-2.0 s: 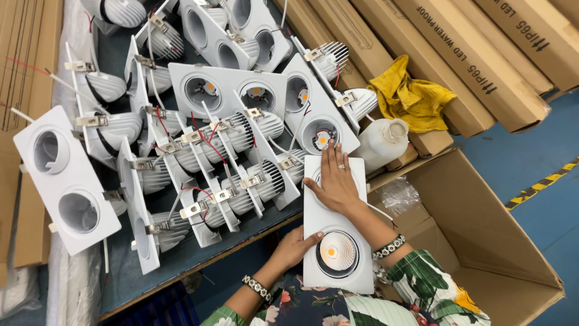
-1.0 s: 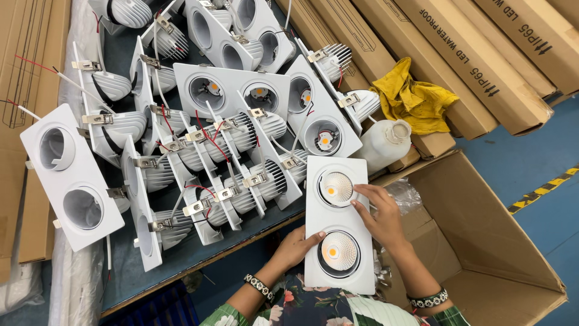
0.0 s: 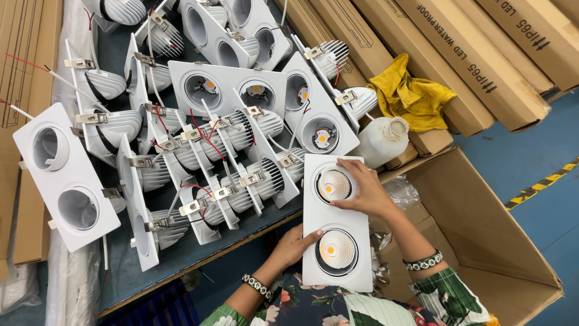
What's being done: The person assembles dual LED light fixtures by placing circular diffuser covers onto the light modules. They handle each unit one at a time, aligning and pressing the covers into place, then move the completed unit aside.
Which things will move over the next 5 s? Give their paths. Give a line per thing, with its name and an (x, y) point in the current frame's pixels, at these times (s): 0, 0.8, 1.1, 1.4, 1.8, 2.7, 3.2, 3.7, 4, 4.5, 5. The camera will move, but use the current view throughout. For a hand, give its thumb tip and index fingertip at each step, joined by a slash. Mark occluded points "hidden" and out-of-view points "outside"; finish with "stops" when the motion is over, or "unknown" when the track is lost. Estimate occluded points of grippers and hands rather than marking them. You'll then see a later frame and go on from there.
right hand: (334, 205)/(339, 160) (330, 207)/(338, 161) (329, 207)/(338, 161) (330, 208)/(337, 161) (330, 207)/(326, 166) stops

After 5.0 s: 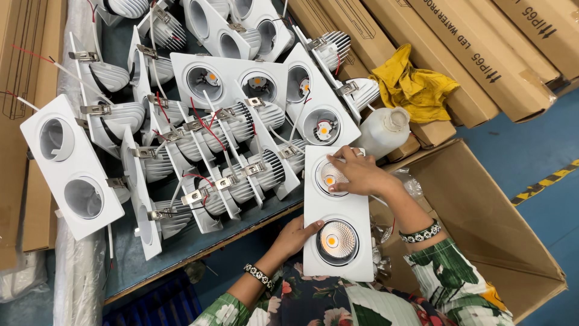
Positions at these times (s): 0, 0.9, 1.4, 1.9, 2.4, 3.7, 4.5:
right hand: (332, 192)/(330, 157) (333, 198)/(329, 156) (333, 197)/(330, 155) (335, 199)/(330, 156) (336, 199)/(332, 155) (335, 189)/(339, 156) (332, 200)/(342, 154)

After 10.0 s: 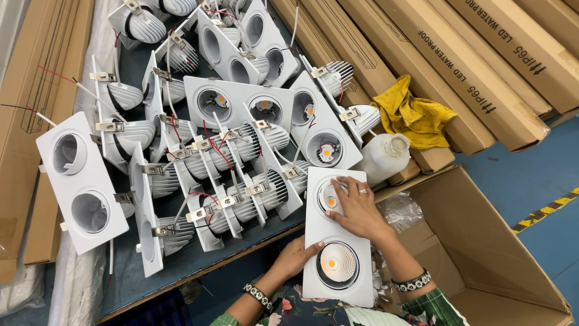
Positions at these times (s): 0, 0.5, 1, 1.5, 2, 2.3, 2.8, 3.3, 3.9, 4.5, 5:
right hand: (328, 214)/(335, 179) (327, 215)/(334, 180) (327, 214)/(334, 180) (327, 214)/(334, 181) (328, 214)/(335, 180) (328, 213)/(335, 180) (329, 212)/(333, 178) (306, 187)/(326, 158) (310, 204)/(325, 170) (334, 218)/(335, 171) (335, 214)/(339, 166)

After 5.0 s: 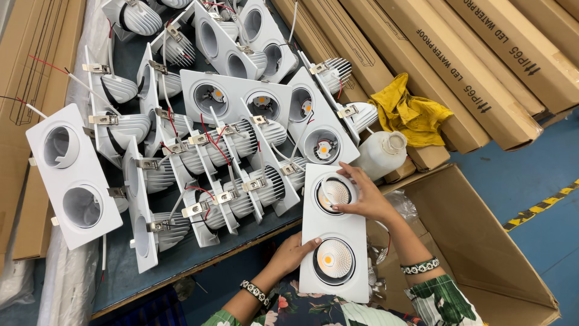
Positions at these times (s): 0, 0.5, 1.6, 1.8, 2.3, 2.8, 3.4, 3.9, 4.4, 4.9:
round white-rimmed clear diffuser cover: (337, 192) (339, 190) (350, 216) (346, 216) (336, 221) (355, 203) (349, 210) (347, 197) (337, 191) (333, 191)
left hand: (319, 240)/(317, 240) (319, 239)/(318, 240) (330, 210)/(330, 202) (330, 207)/(329, 203) (325, 205)/(324, 203) (350, 225)/(354, 222) (340, 229)/(343, 228) (316, 228)/(317, 222) (322, 253)/(313, 235) (322, 252)/(313, 232)
right hand: (336, 210)/(340, 162) (338, 211)/(343, 161) (369, 237)/(341, 191) (360, 243)/(339, 191) (341, 247)/(335, 193) (365, 228)/(349, 179) (347, 233)/(351, 189) (341, 221)/(346, 173) (335, 215)/(333, 171) (333, 215)/(337, 164)

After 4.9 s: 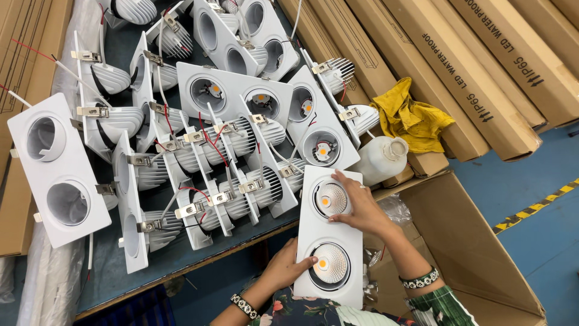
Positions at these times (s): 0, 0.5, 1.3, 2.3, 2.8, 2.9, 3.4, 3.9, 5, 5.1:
right hand: (330, 222)/(337, 170) (327, 223)/(345, 169) (333, 187)/(345, 153) (322, 182)/(350, 148) (333, 211)/(350, 178) (333, 221)/(348, 182) (332, 219)/(344, 168) (328, 223)/(337, 179) (331, 228)/(335, 173) (329, 212)/(340, 165)

